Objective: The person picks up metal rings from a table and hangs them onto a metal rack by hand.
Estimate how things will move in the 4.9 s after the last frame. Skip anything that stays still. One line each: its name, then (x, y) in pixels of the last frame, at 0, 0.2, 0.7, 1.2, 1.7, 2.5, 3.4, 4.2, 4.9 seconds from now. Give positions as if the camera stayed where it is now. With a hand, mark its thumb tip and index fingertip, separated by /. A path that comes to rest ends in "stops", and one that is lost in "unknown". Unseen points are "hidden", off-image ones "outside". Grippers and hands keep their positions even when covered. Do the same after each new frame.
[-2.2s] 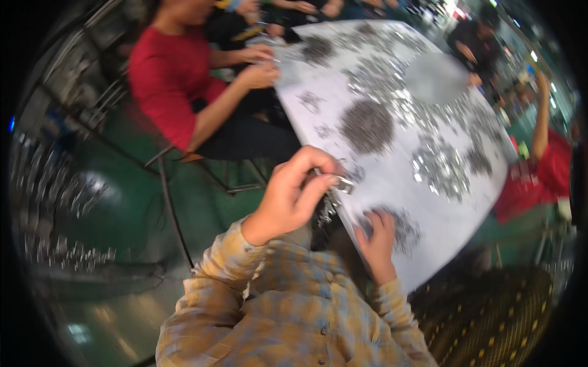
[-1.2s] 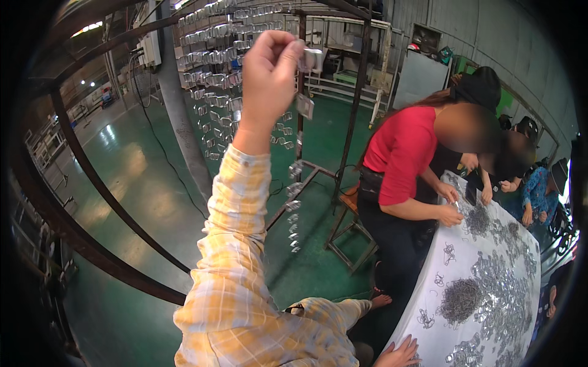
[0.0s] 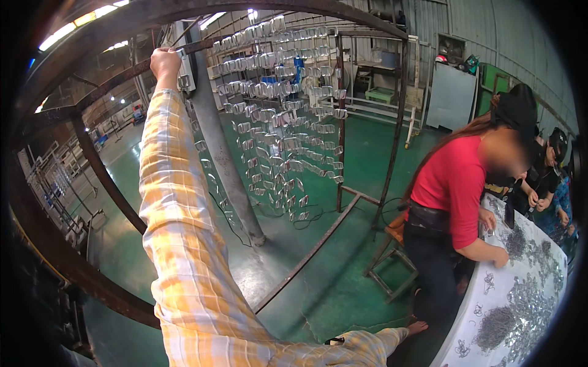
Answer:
long chain of linked metal buckles: (202, 151) (202, 154) (202, 152) (201, 152) (201, 152) (208, 163) (208, 162) hidden hidden
small wire hook: hidden hidden hidden hidden hidden hidden hidden (310, 249) (401, 304)
left hand: (173, 47)/(168, 51) (175, 44)/(171, 47) (165, 52)/(156, 57) (175, 184)/(175, 184) (217, 214)/(214, 213) (245, 215)/(243, 214) (241, 216)/(238, 214) (310, 244)/(309, 242) (400, 297)/(399, 296)
right hand: (421, 318)/(427, 312) (415, 319)/(420, 315) (419, 322)/(423, 321) (437, 363)/(448, 354) outside/(448, 362) unknown

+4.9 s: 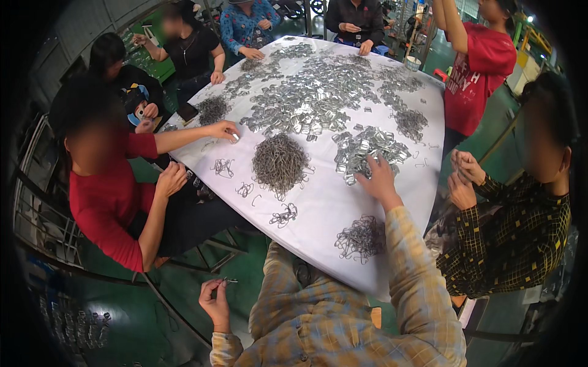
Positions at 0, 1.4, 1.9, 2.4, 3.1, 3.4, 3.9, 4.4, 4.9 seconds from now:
silver metal buckle: hidden hidden (312, 250) (307, 276) (311, 284) (309, 282) (313, 281) (322, 268) (317, 270)
small wire hook: (231, 281) (290, 274) (309, 269) (301, 279) hidden hidden hidden hidden hidden
small wire hook: hidden hidden hidden hidden hidden hidden hidden (320, 256) (313, 265)
left hand: (222, 282)/(220, 284) (287, 278)/(285, 275) (306, 272)/(304, 269) (298, 282)/(298, 278) (334, 251)/(336, 247) (333, 246)/(333, 245) (326, 237)/(327, 236) (315, 260)/(314, 258) (311, 265)/(311, 263)
right hand: (356, 175)/(367, 156) (328, 226)/(330, 224) (313, 254)/(311, 252) (307, 280)/(305, 274) (314, 290)/(312, 283) (312, 289)/(310, 282) (312, 287)/(311, 279) (321, 273)/(322, 266) (316, 274)/(317, 268)

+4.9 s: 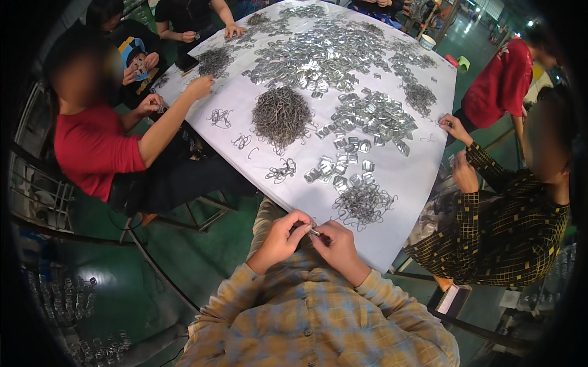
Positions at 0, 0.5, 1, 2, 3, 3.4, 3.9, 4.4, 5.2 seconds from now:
silver metal buckle: (367, 179) (368, 178) (325, 213) (309, 244) (307, 245) (307, 232) (304, 235) (298, 234) hidden
silver metal buckle: hidden hidden (356, 180) (356, 180) (356, 180) (356, 180) (356, 180) (363, 176) (314, 231)
small wire hook: hidden hidden hidden hidden (321, 206) (301, 233) (301, 232) hidden hidden
left hand: (309, 227)/(309, 224) (299, 227)/(299, 225) (312, 229)/(310, 226) (320, 220)/(321, 215) (316, 215)/(314, 213) (298, 238)/(296, 235) (299, 236)/(298, 233) (295, 233)/(292, 230) (301, 240)/(300, 236)
right hand: (313, 237)/(314, 231) (369, 180)/(372, 175) (331, 217)/(330, 213) (314, 250)/(315, 244) (309, 249)/(310, 245) (311, 237)/(311, 233) (310, 241)/(312, 235) (362, 180)/(366, 175) (314, 236)/(313, 230)

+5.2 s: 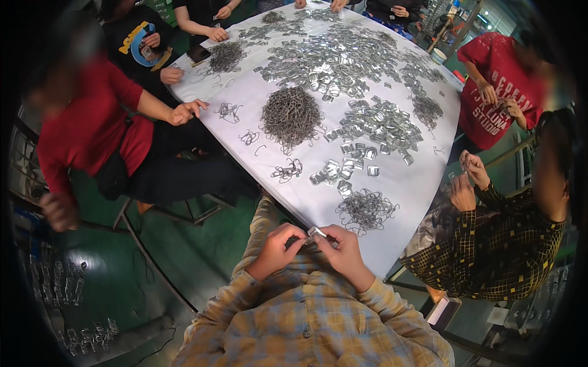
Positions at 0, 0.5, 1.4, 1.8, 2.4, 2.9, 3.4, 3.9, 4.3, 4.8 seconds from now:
silver metal buckle: (317, 233) (319, 241) (315, 245) (311, 245) (313, 230) stops
small wire hook: hidden hidden hidden (330, 201) (304, 226) (303, 229) stops
left hand: (302, 241)/(302, 237) (330, 214)/(329, 210) (349, 204)/(348, 201) (328, 209)/(326, 208) (302, 230)/(298, 227) (302, 235)/(299, 230) stops
right hand: (317, 238)/(316, 232) (319, 246)/(319, 240) (315, 250)/(314, 244) (311, 247)/(311, 243) (312, 235)/(314, 228) (308, 235)/(309, 229) stops

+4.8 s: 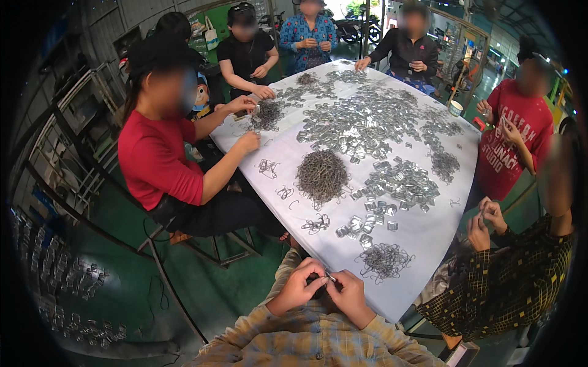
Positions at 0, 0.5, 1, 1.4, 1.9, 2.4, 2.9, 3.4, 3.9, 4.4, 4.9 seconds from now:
silver metal buckle: (366, 241) (366, 241) (366, 241) (366, 241) (370, 244) (340, 268) (337, 284) (338, 285) (343, 277) (344, 273) (337, 275)
small wire hook: hidden hidden hidden hidden hidden hidden hidden hidden (348, 257) (339, 271) (336, 269)
left hand: (326, 280)/(323, 275) (325, 279)/(322, 276) (326, 278)/(323, 274) (323, 277)/(321, 274) (325, 277)/(323, 275) (328, 280)/(326, 277) (348, 261)/(348, 258) (357, 255)/(355, 255) (346, 258)/(347, 257) (335, 275)/(334, 271) (334, 273)/(332, 269)
right hand: (329, 281)/(330, 276) (331, 280)/(333, 275) (331, 281)/(332, 275) (339, 274)/(345, 269) (365, 247)/(371, 243) (340, 275)/(341, 269) (337, 291)/(338, 286) (341, 291)/(342, 285) (344, 282)/(346, 277) (343, 279)/(345, 273) (361, 254)/(365, 245)

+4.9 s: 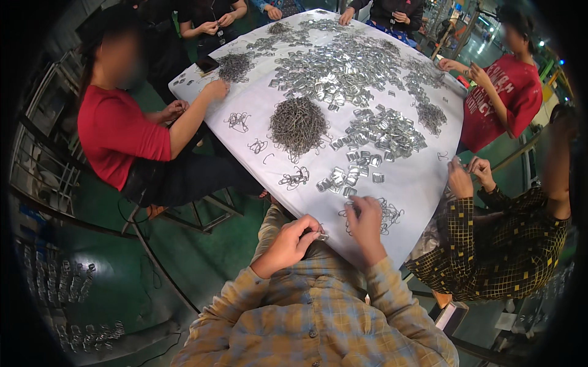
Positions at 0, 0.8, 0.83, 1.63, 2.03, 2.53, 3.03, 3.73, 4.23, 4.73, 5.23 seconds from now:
silver metal buckle: (349, 193) (331, 222) (334, 222) (321, 248) (319, 245) (333, 234) (328, 234) (319, 233) (324, 235) (326, 237) hidden
silver metal buckle: hidden hidden hidden hidden hidden hidden hidden (341, 184) (333, 214) (334, 224) (331, 244)
small wire hook: hidden hidden hidden hidden (343, 213) (333, 220) (327, 227) (319, 225) hidden hidden hidden
left hand: (319, 234)/(315, 229) (321, 235)/(318, 230) (321, 235)/(318, 231) (338, 214)/(338, 213) (340, 215)/(337, 214) (327, 227)/(326, 225) (323, 230)/(321, 227) (317, 233)/(316, 230) (320, 234)/(319, 231) (318, 234)/(318, 230) (321, 226)/(323, 223)
right hand: (346, 210)/(350, 200) (330, 228)/(330, 221) (330, 229)/(330, 223) (320, 253)/(320, 246) (319, 250)/(320, 243) (330, 239)/(333, 236) (326, 237)/(330, 232) (343, 186)/(345, 182) (331, 224)/(332, 216) (331, 232)/(330, 226) (327, 250)/(329, 245)

